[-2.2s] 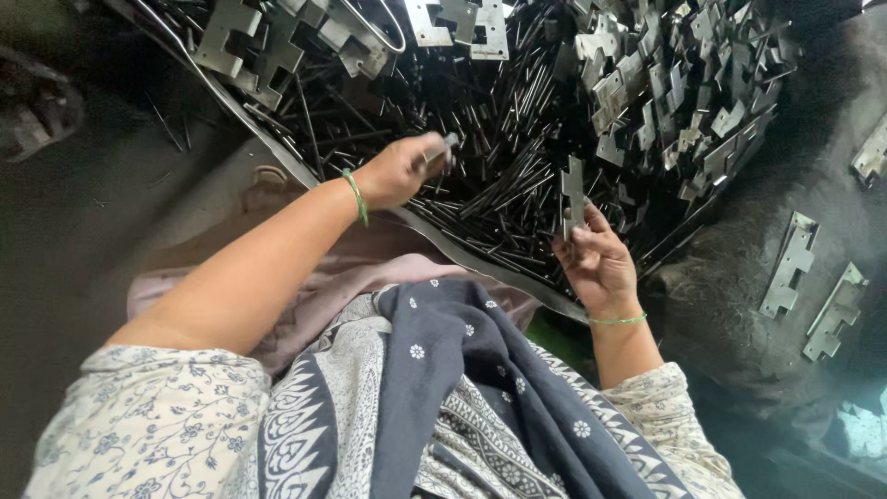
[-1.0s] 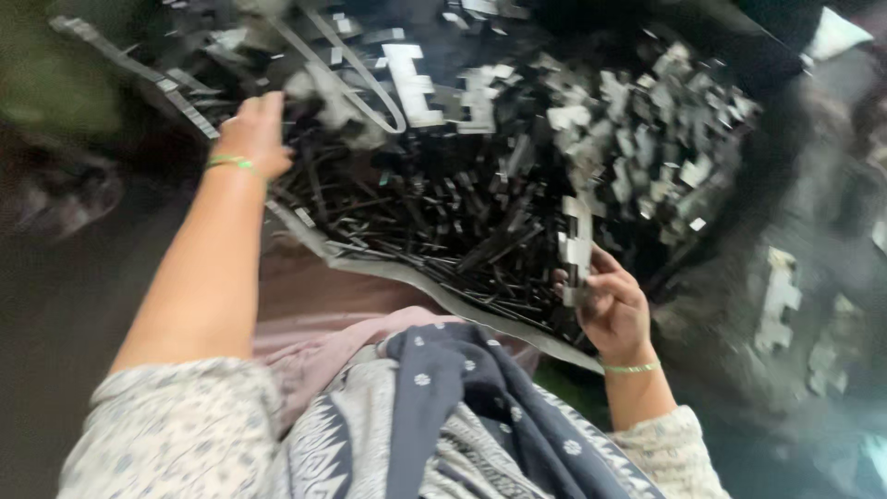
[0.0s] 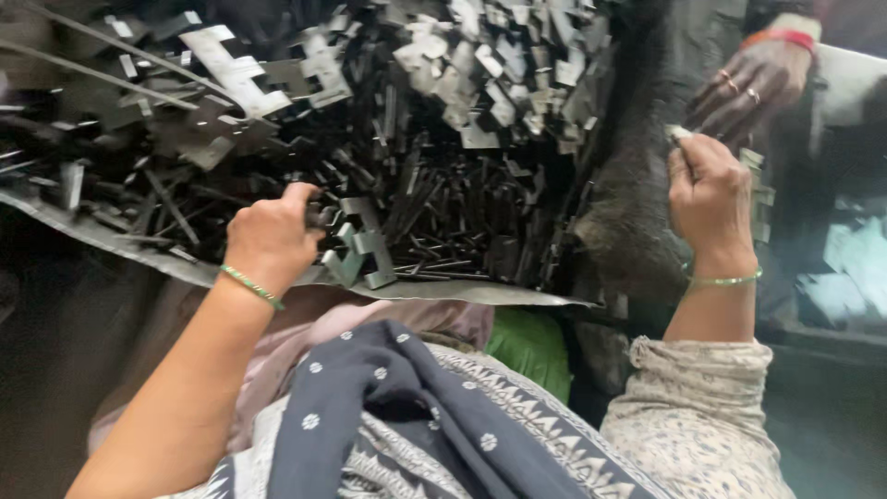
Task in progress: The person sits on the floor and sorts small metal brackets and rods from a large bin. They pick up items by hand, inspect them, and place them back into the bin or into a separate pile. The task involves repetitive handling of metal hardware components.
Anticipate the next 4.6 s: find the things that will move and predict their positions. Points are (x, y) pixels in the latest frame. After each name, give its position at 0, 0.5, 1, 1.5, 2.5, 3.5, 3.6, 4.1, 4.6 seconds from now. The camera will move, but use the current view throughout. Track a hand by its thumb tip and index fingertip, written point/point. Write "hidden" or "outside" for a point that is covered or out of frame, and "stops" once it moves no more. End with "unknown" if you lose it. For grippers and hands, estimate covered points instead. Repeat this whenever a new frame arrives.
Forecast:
notched metal hinge leaf: (330, 229) (191, 170) (222, 208) (184, 221) (695, 151) hidden hidden hidden hidden
hinge leaf with bent tabs: hidden (457, 71) (443, 232) (436, 199) (698, 156) hidden hidden hidden hidden
notched metal hinge leaf: (341, 261) (279, 246) (279, 246) (279, 246) (323, 223) (88, 216) (84, 231) (234, 212) (259, 181)
hinge leaf with bent tabs: hidden hidden hidden hidden hidden (420, 220) (399, 256) (371, 255) (393, 208)
left hand: (319, 234)/(309, 195) (120, 164)/(137, 141) (233, 206)/(228, 192) (191, 193)/(190, 174) (326, 229)/(301, 223) (142, 244)/(118, 200) (155, 249)/(125, 194) (256, 209)/(259, 209) (276, 178)/(276, 181)
right hand: (666, 157)/(667, 143) (450, 115)/(446, 76) (479, 245)/(443, 217) (442, 191)/(436, 163) (685, 192)/(702, 151) (472, 224)/(452, 208) (449, 241)/(431, 230) (426, 263)/(437, 261) (417, 247)/(404, 202)

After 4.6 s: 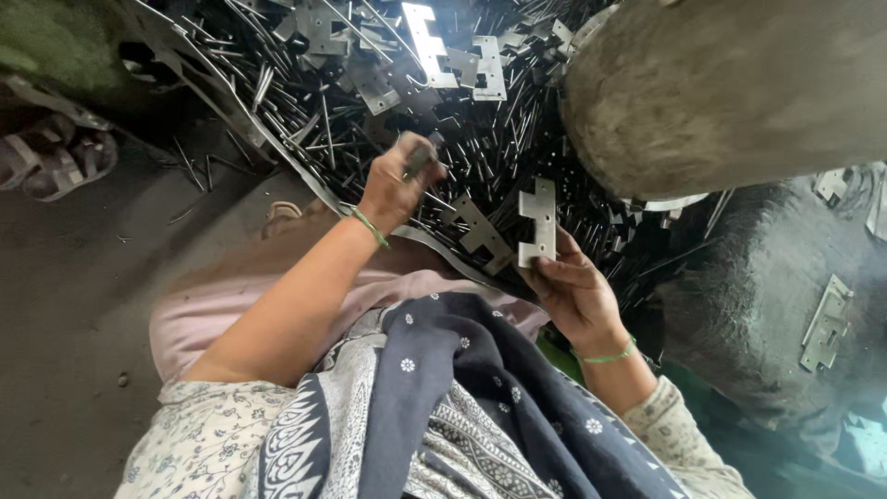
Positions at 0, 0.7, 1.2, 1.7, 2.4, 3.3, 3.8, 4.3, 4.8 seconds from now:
notched metal hinge leaf: (420, 155) (480, 197) (631, 243) (798, 271) stops
hinge leaf with bent tabs: (538, 222) (502, 223) (639, 252) (801, 275) stops
notched metal hinge leaf: hidden hidden hidden (392, 150) (394, 176) (394, 180) (392, 171) (400, 171) (347, 132)
hinge leaf with bent tabs: hidden hidden (504, 178) (504, 178) (504, 178) (504, 178) (504, 178) (504, 178) (469, 176)
left hand: (424, 157)/(422, 160) (491, 229)/(477, 196) (409, 128)/(404, 111) (390, 153)/(384, 145) (386, 173)/(375, 163) (377, 175)/(363, 159) (386, 168)/(376, 157) (399, 170)/(391, 163) (336, 120)/(353, 109)
right hand: (542, 264)/(537, 218) (495, 254)/(500, 212) (644, 287)/(650, 241) (768, 269)/(796, 258) (630, 268)/(666, 229) (661, 109)/(714, 75) (636, 183)/(666, 125) (625, 253)/(607, 215) (489, 185)/(476, 154)

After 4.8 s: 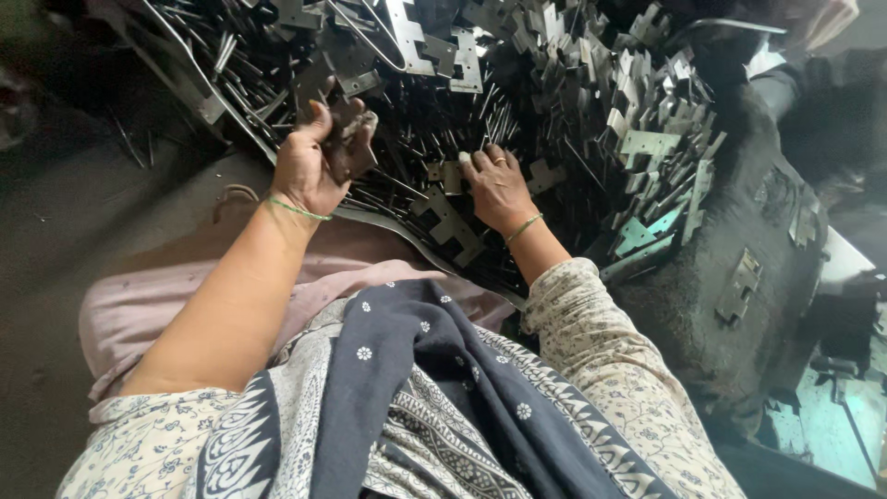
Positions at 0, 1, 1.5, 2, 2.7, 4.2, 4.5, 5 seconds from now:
notched metal hinge leaf: (333, 118) (413, 190) (649, 222) (694, 224) hidden hidden hidden hidden
hinge leaf with bent tabs: (455, 173) (450, 196) (647, 235) (695, 227) hidden hidden hidden hidden
hinge leaf with bent tabs: hidden hidden hidden hidden hidden hidden (503, 215) (488, 253)
left hand: (321, 104)/(341, 94) (411, 179)/(441, 180) (444, 228)/(424, 192) (364, 166)/(394, 128) (151, 356)/outside (25, 242)/outside (335, 147)/(321, 105) (311, 84)/(323, 76)
right hand: (475, 184)/(464, 152) (466, 228)/(469, 195) (662, 268)/(676, 237) (675, 233)/(698, 211) (125, 317)/(67, 295) (282, 226)/(242, 197) (562, 237)/(559, 203) (523, 260)/(517, 228)

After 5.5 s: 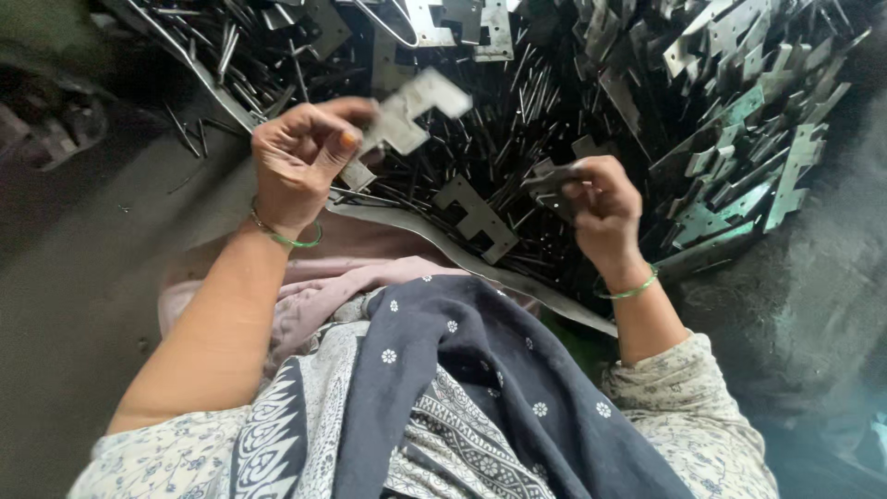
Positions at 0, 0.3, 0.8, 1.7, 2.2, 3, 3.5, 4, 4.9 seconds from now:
hinge leaf with bent tabs: (552, 183) (564, 201) (569, 209) (619, 171) (857, 273) hidden hidden hidden hidden
notched metal hinge leaf: (402, 122) (272, 45) (366, 147) (612, 165) (854, 268) hidden hidden hidden hidden
notched metal hinge leaf: (391, 62) (391, 62) (391, 62) (388, 89) (386, 100) (268, 44) (355, 111) (402, 138) (817, 216)
hinge leaf with bent tabs: hidden hidden hidden hidden (574, 198) (560, 193) (568, 211) (540, 165) (820, 219)
left hand: (367, 136)/(359, 113) (334, 102)/(325, 30) (377, 147)/(376, 147) (446, 172)/(444, 127) (373, 121)/(377, 102) (334, 68)/(329, 27) (371, 122)/(376, 117) (401, 92)/(425, 88) (455, 211)/(462, 195)
right hand: (569, 181)/(566, 173) (583, 177)/(576, 171) (580, 187)/(576, 185) (640, 204)/(635, 162) (820, 227)/(858, 195) (565, 207)/(568, 174) (582, 213)/(572, 178) (535, 175)/(547, 124) (793, 234)/(804, 214)

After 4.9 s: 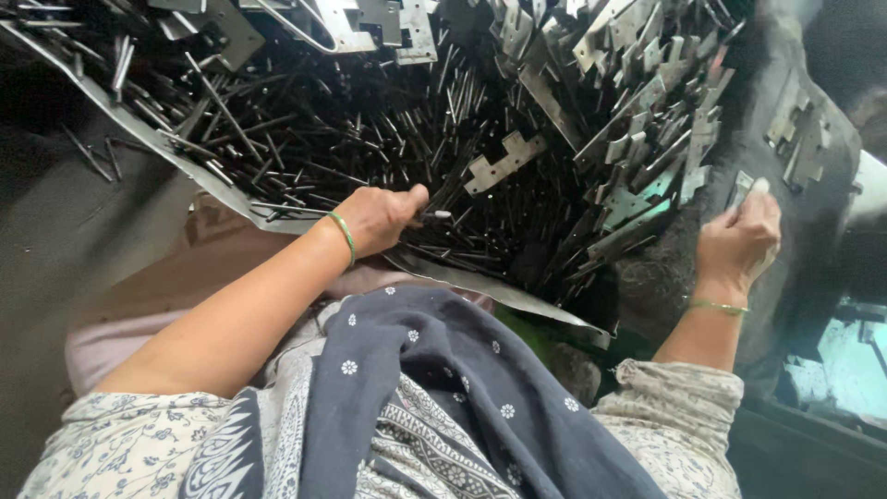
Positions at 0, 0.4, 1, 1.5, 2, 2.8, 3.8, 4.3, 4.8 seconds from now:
notched metal hinge leaf: (423, 218) (337, 131) (115, 19) (240, 115) (364, 145) (619, 153) (741, 223) (741, 223) hidden
notched metal hinge leaf: (740, 194) (727, 222) (727, 222) (727, 222) (727, 222) hidden hidden hidden hidden
hinge leaf with bent tabs: (743, 197) (729, 224) (729, 224) (729, 224) (729, 224) hidden hidden hidden hidden
hinge leaf with bent tabs: (504, 161) (488, 150) (482, 167) (484, 205) (397, 162) (624, 161) (744, 226) (744, 226) hidden
notched metal hinge leaf: hidden hidden hidden hidden hidden outside (354, 154) (318, 157) (120, 34)
hinge leaf with bent tabs: hidden hidden hidden hidden hidden hidden (533, 65) (465, 165) (487, 210)
left hand: (412, 214)/(418, 198) (327, 130)/(324, 120) (148, 53)/outside (240, 114)/(255, 106) (369, 131)/(391, 122) (268, 71)/(260, 34) (335, 131)/(335, 89) (302, 148)/(288, 111) outside
right hand: (725, 213)/(732, 195) (479, 182)/(460, 162) (490, 184)/(477, 149) (506, 218)/(496, 191) (423, 191)/(424, 144) (625, 176)/(627, 143) (506, 114)/(541, 64) (496, 185)/(485, 152) (495, 190)/(489, 183)

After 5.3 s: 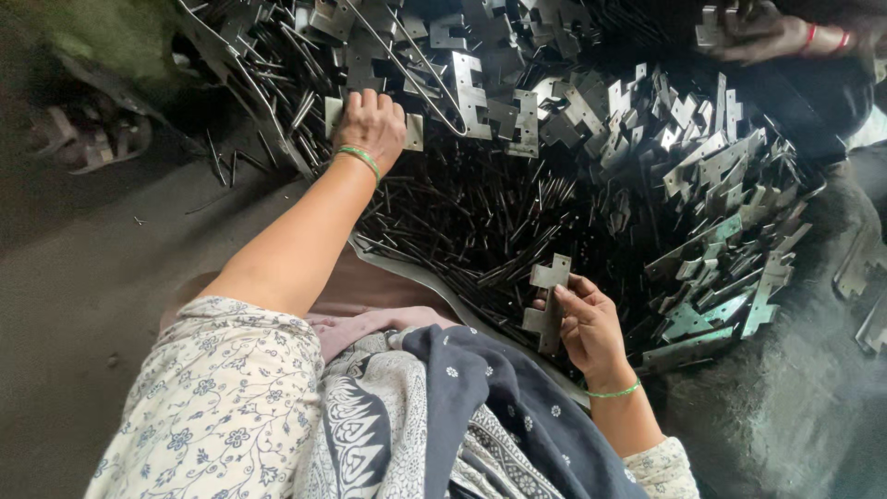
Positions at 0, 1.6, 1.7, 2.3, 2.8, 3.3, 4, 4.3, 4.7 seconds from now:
notched metal hinge leaf: (374, 125) (481, 275) (483, 276) (872, 344) hidden hidden hidden hidden hidden
hinge leaf with bent tabs: (547, 302) (507, 282) (503, 282) (876, 348) hidden hidden hidden hidden hidden
U-shaped metal rod: (412, 67) (412, 67) (412, 67) (412, 67) (412, 67) (397, 44) (563, 50) (573, 40) (536, 72)
left hand: (388, 118)/(383, 113) (466, 232)/(513, 251) (466, 228)/(518, 251) (435, 208)/(429, 170) (379, 174)/(371, 147) (369, 176)/(375, 149) (378, 169)/(379, 148) (386, 171)/(383, 147) (408, 177)/(380, 139)
right hand: (560, 289)/(553, 275) (525, 312)/(512, 293) (518, 314)/(499, 290) (819, 369)/(862, 349) (602, 198)/(610, 201) (460, 118)/(457, 74) (531, 92)/(551, 104) (538, 91)/(552, 98) (512, 141)/(533, 129)

